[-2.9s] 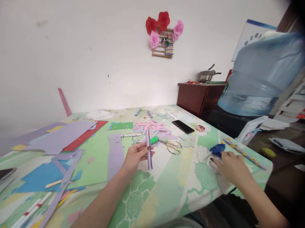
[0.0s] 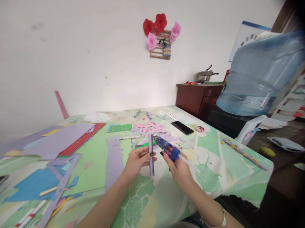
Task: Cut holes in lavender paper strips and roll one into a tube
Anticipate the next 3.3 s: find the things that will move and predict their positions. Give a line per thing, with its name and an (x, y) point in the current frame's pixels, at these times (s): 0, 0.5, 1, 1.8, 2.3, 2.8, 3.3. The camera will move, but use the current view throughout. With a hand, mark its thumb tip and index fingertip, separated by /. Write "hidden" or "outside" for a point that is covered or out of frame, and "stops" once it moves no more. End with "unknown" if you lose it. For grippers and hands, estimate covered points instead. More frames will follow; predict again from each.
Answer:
right hand: (164, 152)/(164, 154) (164, 152)/(165, 154) (164, 154)/(163, 154) (164, 156)/(165, 161) (164, 156)/(164, 156) (162, 155)/(163, 154) (162, 158)/(162, 155)

